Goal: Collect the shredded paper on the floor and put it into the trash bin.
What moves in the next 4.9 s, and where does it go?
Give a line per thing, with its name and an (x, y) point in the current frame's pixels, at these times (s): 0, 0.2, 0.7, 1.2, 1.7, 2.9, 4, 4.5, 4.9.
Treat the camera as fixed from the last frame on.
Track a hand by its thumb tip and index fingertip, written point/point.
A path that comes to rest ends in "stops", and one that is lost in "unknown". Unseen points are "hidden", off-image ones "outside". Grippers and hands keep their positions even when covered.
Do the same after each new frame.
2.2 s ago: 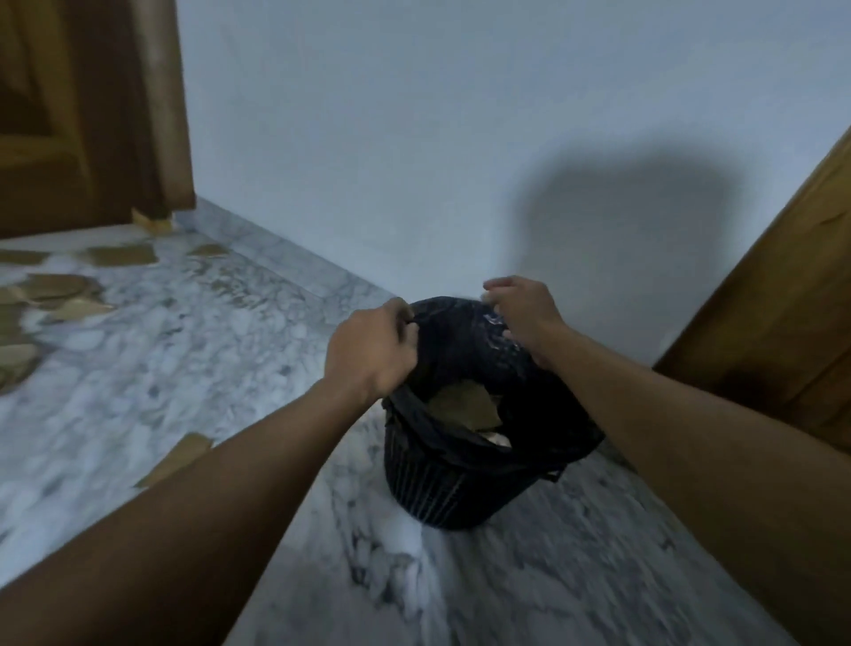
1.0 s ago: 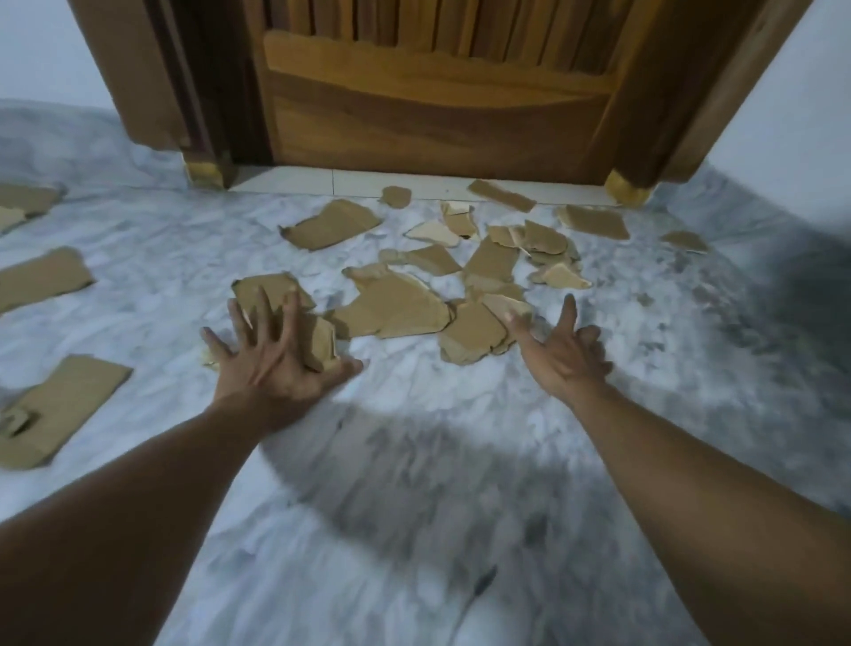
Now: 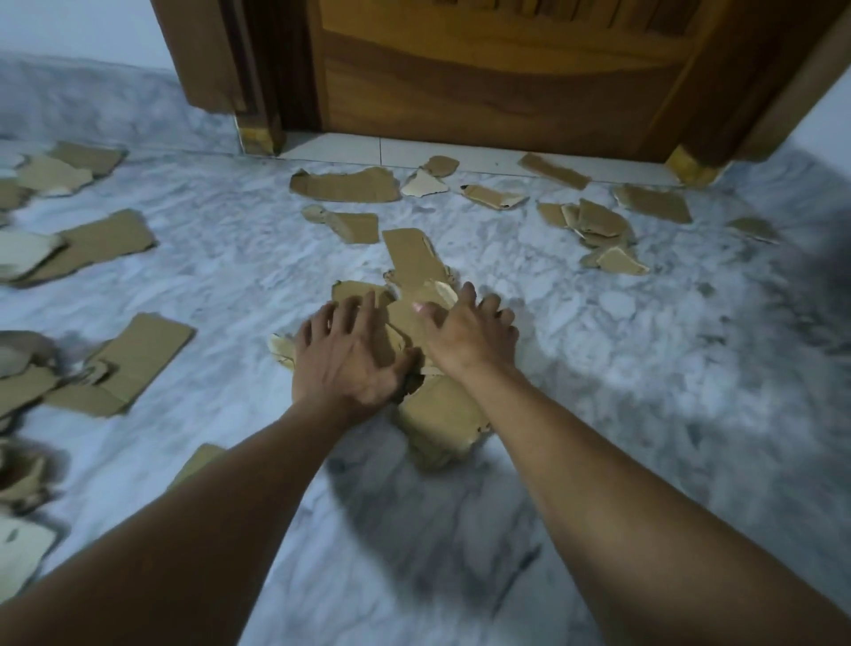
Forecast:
bunch of torn cardboard scraps: (406, 353) (408, 381) (418, 514) (430, 624) outside outside outside hidden outside
left hand: (417, 344)/(374, 293) (390, 344)/(364, 309) (466, 616)/(384, 466) outside/(391, 565) outside/(423, 626) outside unknown
right hand: (422, 303)/(469, 288) (424, 340)/(469, 324) (452, 445)/(492, 402) (485, 554)/(470, 523) outside outside unknown

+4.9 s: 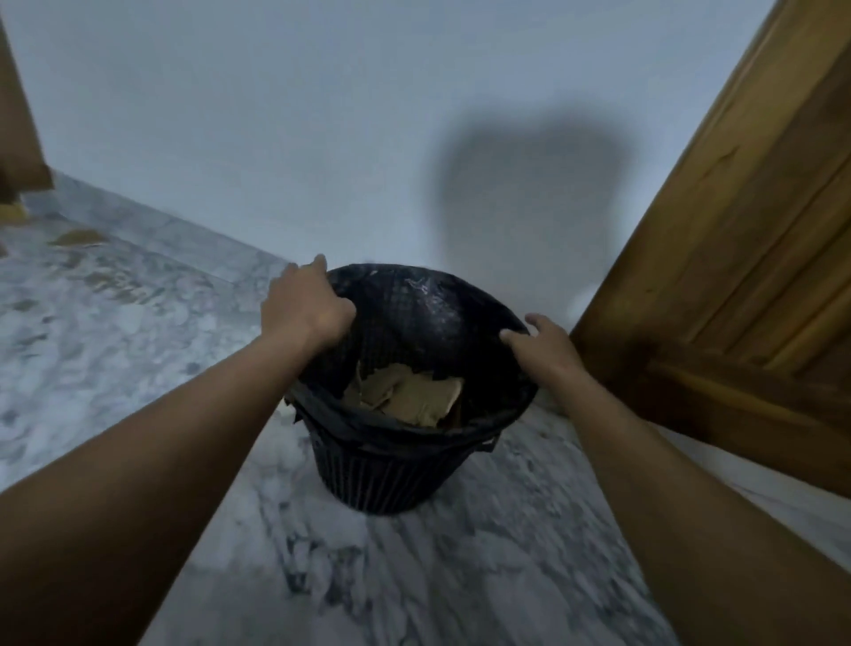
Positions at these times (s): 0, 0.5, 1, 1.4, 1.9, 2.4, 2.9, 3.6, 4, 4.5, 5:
black mesh trash bin with liner: (406, 389) (302, 366) (88, 325) (118, 319) (173, 347) stops
left hand: (333, 307)/(318, 264) (138, 317)/(171, 284) outside outside outside outside outside outside outside outside outside
right hand: (502, 329)/(518, 317) (393, 317)/(401, 304) (162, 260)/(165, 263) (28, 181)/(92, 144) outside outside outside outside outside outside outside

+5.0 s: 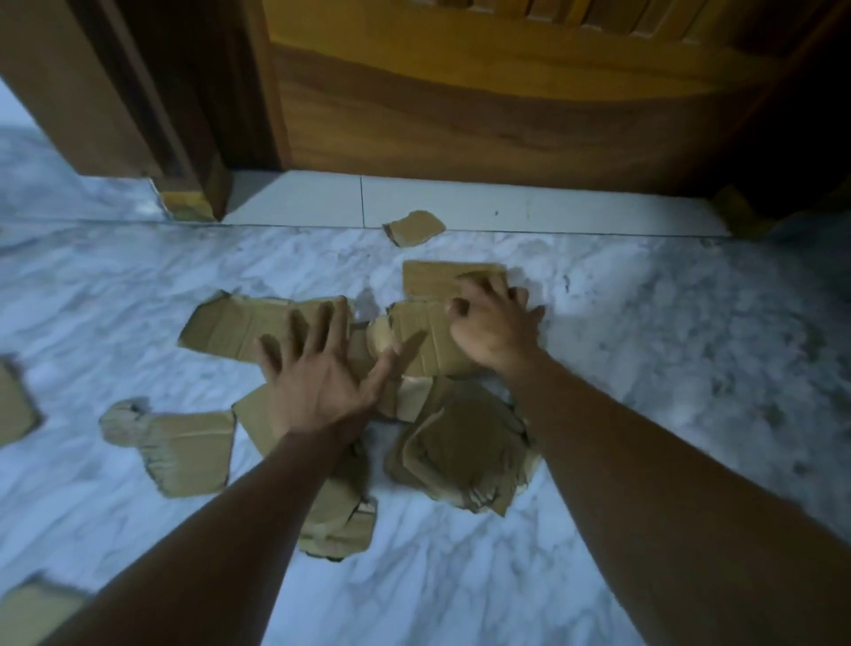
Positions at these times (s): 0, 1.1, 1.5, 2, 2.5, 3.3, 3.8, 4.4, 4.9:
bunch of torn cardboard scraps: (406, 380) (476, 473) (491, 498) (503, 581) (492, 579) (462, 626) outside hidden hidden
left hand: (397, 347)/(344, 299) (477, 423)/(446, 362) (480, 441)/(430, 378) (502, 486)/(433, 398) (483, 498)/(452, 435) (479, 599)/(416, 518) unknown
right hand: (456, 300)/(457, 285) (512, 392)/(556, 373) (494, 382)/(539, 339) (583, 467)/(640, 429) (507, 622)/(628, 527) (476, 630)/(500, 572) outside unknown

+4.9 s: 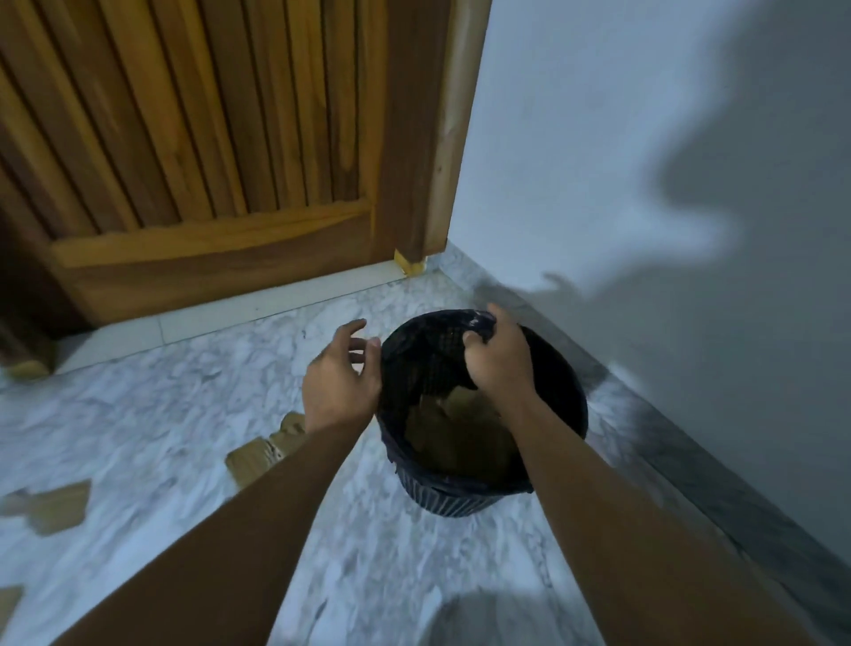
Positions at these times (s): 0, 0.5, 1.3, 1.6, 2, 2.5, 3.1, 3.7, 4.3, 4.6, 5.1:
bunch of torn cardboard scraps: (269, 450) (269, 450) (240, 527) (222, 535) (204, 615) outside outside outside outside outside (295, 491)
left hand: (373, 334)/(363, 318) (214, 591)/(176, 547) (35, 543)/(3, 509) (66, 578)/(70, 554) outside/(110, 637) outside outside outside outside outside (226, 514)/(211, 485)
right hand: (470, 330)/(486, 304) (248, 459)/(275, 410) (184, 561)/(224, 487) (176, 568)/(216, 498) (176, 611)/(186, 573) (177, 642)/(176, 579) outside/(191, 641) outside outside/(152, 636) outside (254, 471)/(297, 433)

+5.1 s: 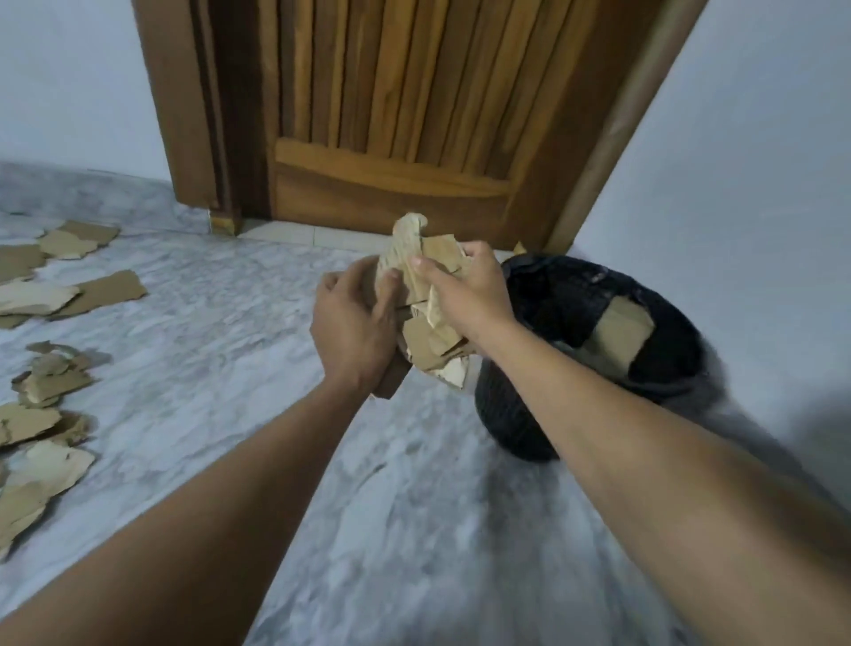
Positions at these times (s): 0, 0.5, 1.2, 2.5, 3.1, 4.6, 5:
black mesh trash bin with liner: (598, 346) (598, 346) (496, 364) (293, 322) stops
bunch of torn cardboard scraps: (425, 304) (604, 294) (530, 341) (530, 341) hidden hidden hidden
bunch of torn cardboard scraps: (33, 446) (33, 446) (33, 446) (33, 446) outside outside outside
left hand: (390, 265)/(377, 255) (599, 244)/(583, 242) (448, 297)/(453, 282) (45, 319)/(36, 310) outside outside outside
right hand: (414, 253)/(447, 252) (634, 242)/(642, 260) (636, 338)/(629, 331) (330, 323)/(374, 315) outside/(56, 399) outside outside

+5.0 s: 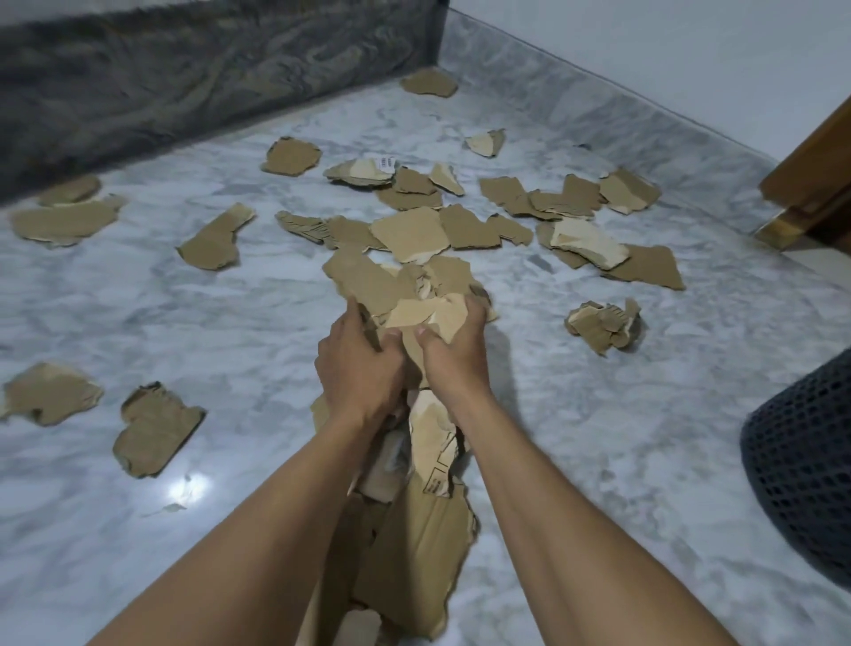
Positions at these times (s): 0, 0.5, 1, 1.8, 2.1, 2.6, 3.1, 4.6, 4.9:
bunch of torn cardboard scraps: (412, 326) (528, 296) hidden hidden hidden hidden hidden hidden hidden
bunch of torn cardboard scraps: (410, 553) (410, 553) (410, 553) (410, 553) (410, 553) (394, 514) (381, 390) (390, 417) (392, 415)
left hand: (393, 329)/(372, 311) (488, 268)/(464, 230) outside outside (694, 363)/(667, 307) (418, 614)/(342, 497) (378, 429)/(339, 347) (373, 398)/(334, 384) (378, 390)/(338, 335)
right hand: (423, 328)/(461, 297) (515, 282)/(573, 244) outside outside outside (439, 437)/(465, 363) (501, 300)/(544, 267) (401, 407)/(401, 346) (394, 397)/(441, 329)

